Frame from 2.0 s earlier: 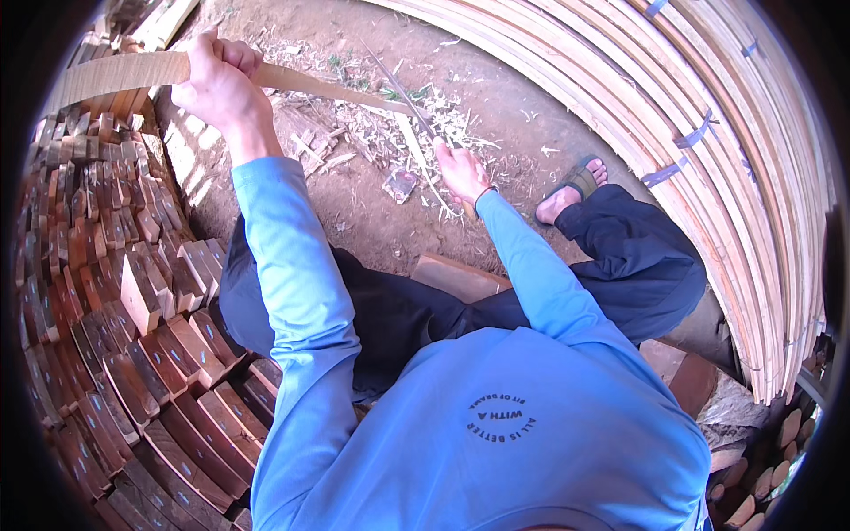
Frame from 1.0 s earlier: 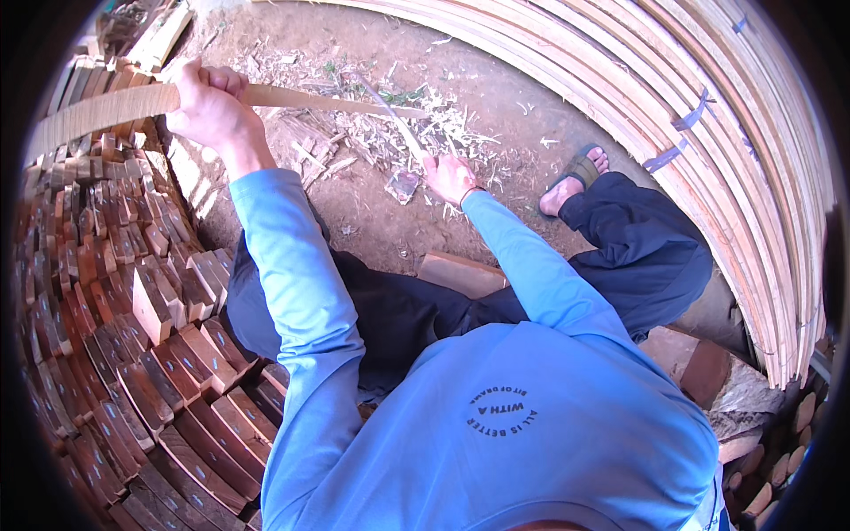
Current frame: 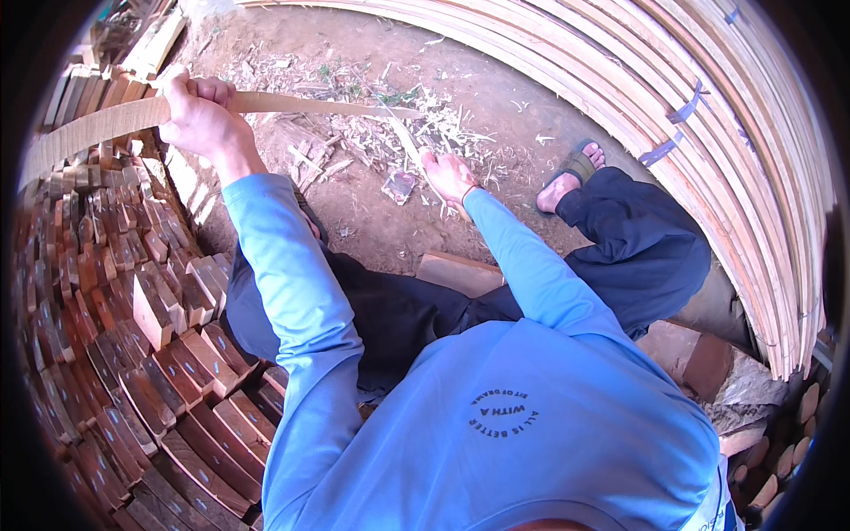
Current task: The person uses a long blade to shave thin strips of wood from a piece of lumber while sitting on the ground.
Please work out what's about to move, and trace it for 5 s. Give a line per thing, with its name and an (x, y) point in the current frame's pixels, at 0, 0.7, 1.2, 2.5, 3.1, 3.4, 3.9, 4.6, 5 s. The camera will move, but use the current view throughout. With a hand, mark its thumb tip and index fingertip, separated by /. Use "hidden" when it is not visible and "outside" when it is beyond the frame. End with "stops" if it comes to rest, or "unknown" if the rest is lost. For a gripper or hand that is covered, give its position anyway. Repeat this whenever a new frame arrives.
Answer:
long knife with wooden handle: (398, 122) (415, 106) (389, 109) (410, 128) (404, 121) (399, 118) (417, 134) (421, 139) (407, 117)
left hand: (183, 73)/(192, 100) (187, 59)/(194, 83) (188, 65)/(196, 89) (188, 69)/(197, 88) (184, 78)/(194, 104) (183, 77)/(193, 102) (189, 74)/(197, 101) stops

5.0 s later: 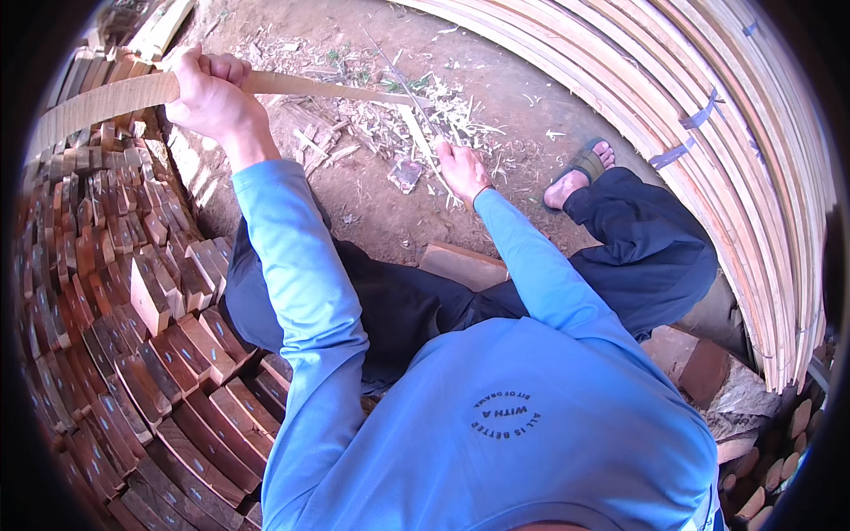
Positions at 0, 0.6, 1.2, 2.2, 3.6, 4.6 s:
long knife with wooden handle: (416, 105) (411, 110) (405, 99) (434, 122) (412, 108) (434, 125)
left hand: (194, 49)/(204, 75) (185, 59)/(194, 82) (190, 60)/(198, 87) (193, 52)/(203, 76) (188, 58)/(200, 83) (189, 65)/(200, 92)
right hand: (440, 143)/(446, 166) (437, 140)/(448, 169) (435, 138)/(448, 158) (452, 147)/(459, 171) (435, 139)/(447, 162) (450, 150)/(461, 175)

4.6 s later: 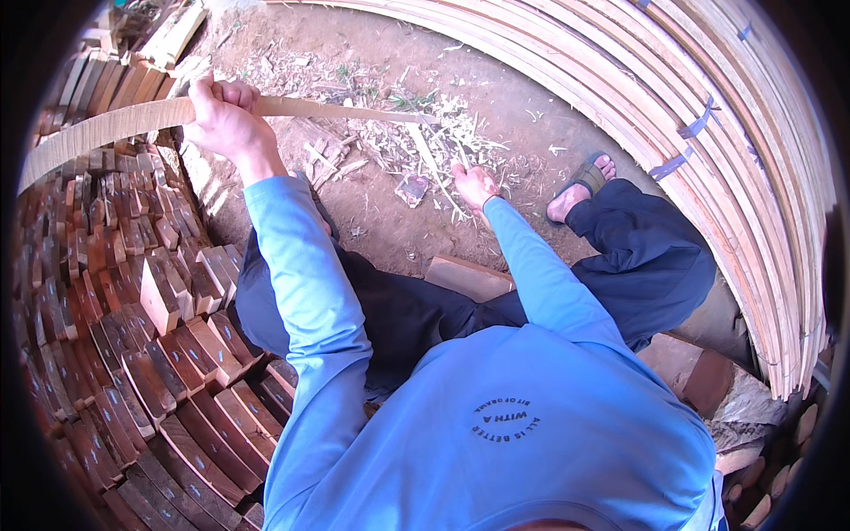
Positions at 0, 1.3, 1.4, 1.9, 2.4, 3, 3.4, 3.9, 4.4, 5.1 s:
long knife with wooden handle: (440, 141) (440, 140) (427, 133) (426, 135) (437, 145) (442, 143) (419, 121) (428, 126) (433, 144) (452, 140)

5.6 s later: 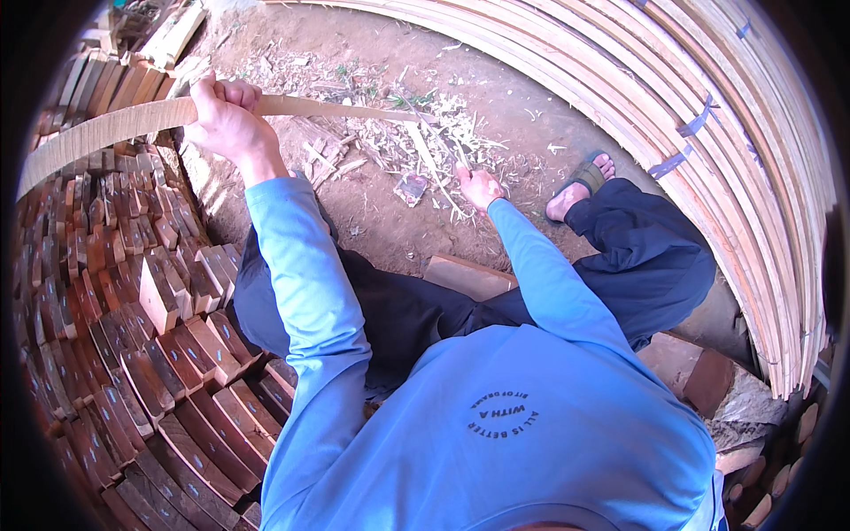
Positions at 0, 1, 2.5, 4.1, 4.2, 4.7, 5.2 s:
long knife with wooden handle: (442, 142) (404, 126) (414, 137) (421, 134) (422, 138) (416, 128) (392, 121)
left hand: (207, 76)/(217, 106) (201, 84)/(215, 112) (206, 74)/(219, 95) (203, 78)/(213, 114) (203, 78)/(214, 114) (198, 86)/(207, 120) (197, 91)/(205, 125)
right hand: (457, 163)/(469, 191) (431, 156)/(446, 187) (435, 164)/(449, 181) (444, 163)/(453, 184) (445, 165)/(454, 187) (440, 160)/(450, 179) (424, 159)/(437, 177)

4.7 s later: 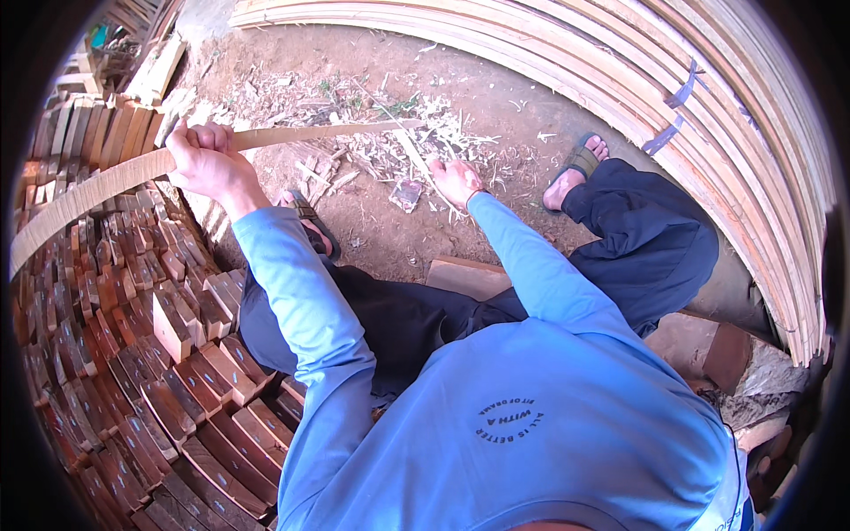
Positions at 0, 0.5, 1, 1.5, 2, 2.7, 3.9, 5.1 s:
long knife with wooden handle: (405, 133) (379, 129) (410, 138) (414, 136) (415, 134) (431, 153) (424, 141) (418, 143)
right hand: (432, 162)/(445, 180) (415, 164)/(431, 179) (441, 166)/(455, 186) (438, 166)/(451, 186) (437, 155)/(448, 184) (444, 165)/(456, 183) stops

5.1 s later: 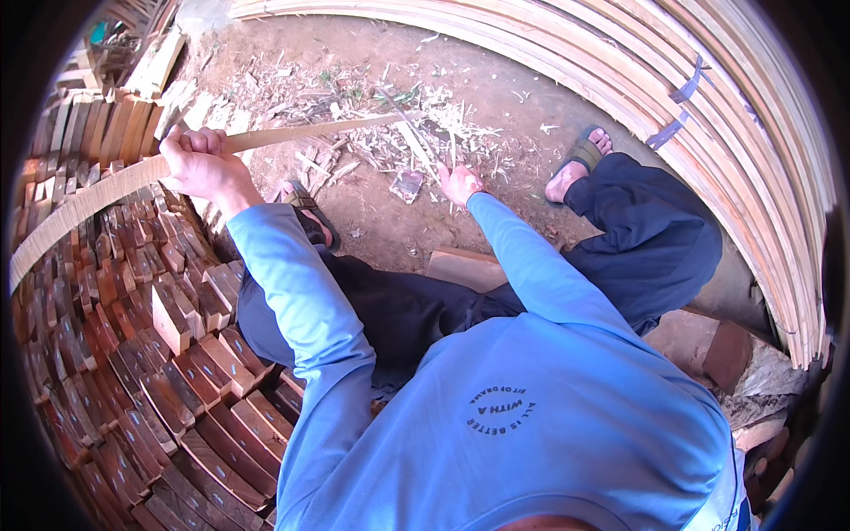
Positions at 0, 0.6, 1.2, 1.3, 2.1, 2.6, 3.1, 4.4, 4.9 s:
long knife with wooden handle: (417, 134) (402, 121) (431, 136) (427, 132) (427, 131) (412, 128) (432, 132) (436, 136) (427, 139)

